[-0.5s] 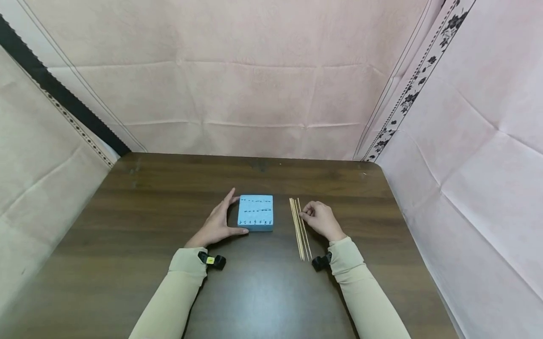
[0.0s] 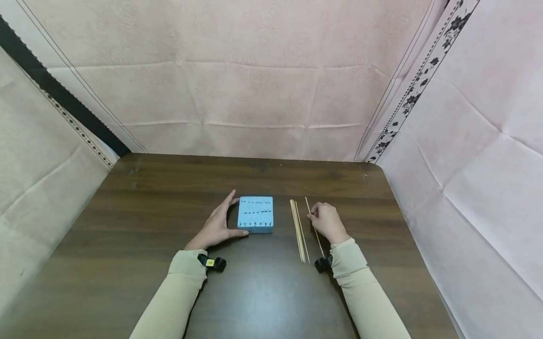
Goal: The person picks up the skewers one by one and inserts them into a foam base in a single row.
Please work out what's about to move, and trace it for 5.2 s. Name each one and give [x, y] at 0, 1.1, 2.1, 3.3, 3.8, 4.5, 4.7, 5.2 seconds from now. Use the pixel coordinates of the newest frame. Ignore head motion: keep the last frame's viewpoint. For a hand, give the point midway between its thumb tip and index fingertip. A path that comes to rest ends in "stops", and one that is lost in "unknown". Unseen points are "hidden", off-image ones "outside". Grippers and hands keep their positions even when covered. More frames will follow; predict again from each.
thin wooden skewer: [315, 227] [296, 196] [248, 199] [241, 209] stops
right hand: [309, 214] [292, 193] [245, 196] [238, 211] [254, 201] [300, 216] stops

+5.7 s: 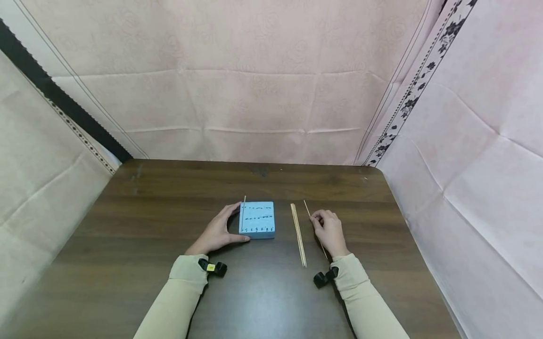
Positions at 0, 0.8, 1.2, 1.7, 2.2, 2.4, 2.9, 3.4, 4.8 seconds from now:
thin wooden skewer: [316, 230] [329, 224] [329, 220] [322, 209] [316, 205] [314, 206] [305, 198] [275, 179] [249, 203]
right hand: [309, 218] [320, 217] [321, 212] [319, 206] [312, 201] [310, 201] [301, 195] [271, 184] [245, 203]

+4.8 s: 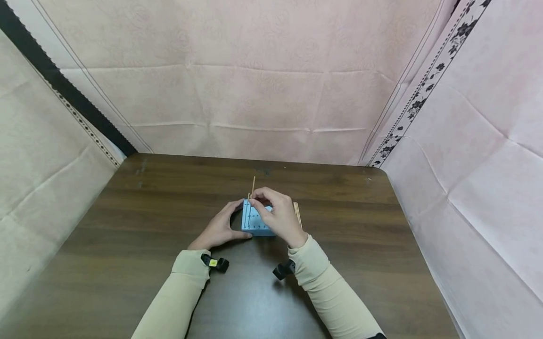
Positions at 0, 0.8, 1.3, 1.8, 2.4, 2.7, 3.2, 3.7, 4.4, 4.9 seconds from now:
right hand: [248, 201] [252, 204] [250, 212] [249, 211] [248, 215] [251, 212] [282, 206] [301, 216] [300, 223] [301, 222]

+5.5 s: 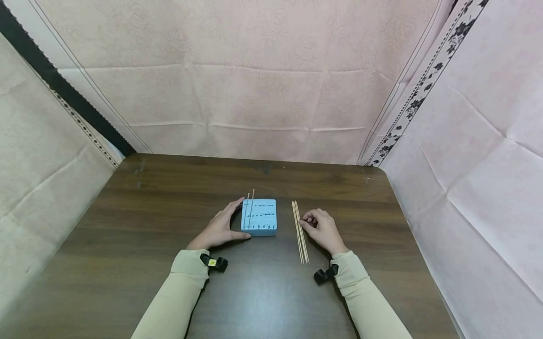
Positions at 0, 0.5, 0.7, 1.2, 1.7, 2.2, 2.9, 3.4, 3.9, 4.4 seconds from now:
thin wooden skewer: [303, 232] [325, 222] [327, 221] [329, 219] [318, 214] [305, 203] [277, 196] [262, 201] [263, 201] [267, 204]
right hand: [301, 222] [315, 217] [321, 218] [324, 219] [313, 206] [303, 198] [274, 195] [259, 201] [260, 201] [263, 204]

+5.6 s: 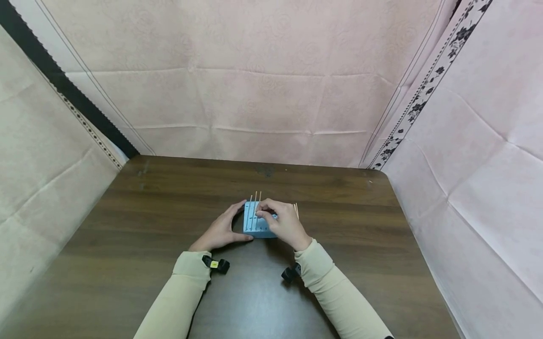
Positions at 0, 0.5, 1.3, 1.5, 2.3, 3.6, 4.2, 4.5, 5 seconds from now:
thin wooden skewer: hidden hidden hidden hidden [300, 233] [309, 227] [316, 224] [329, 220] [330, 220]
right hand: [255, 213] [254, 214] [259, 218] [264, 219] [303, 221] [308, 217] [314, 216] [324, 215] [325, 216]

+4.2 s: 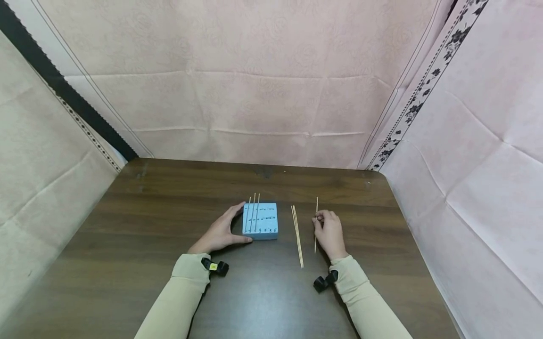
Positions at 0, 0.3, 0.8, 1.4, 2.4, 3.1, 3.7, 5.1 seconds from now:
thin wooden skewer: [316, 225] [328, 221] [329, 221] [328, 219] [308, 201] [277, 196] [266, 205] [262, 213]
right hand: [313, 217] [323, 216] [324, 218] [324, 216] [305, 201] [274, 199] [262, 208] [258, 219]

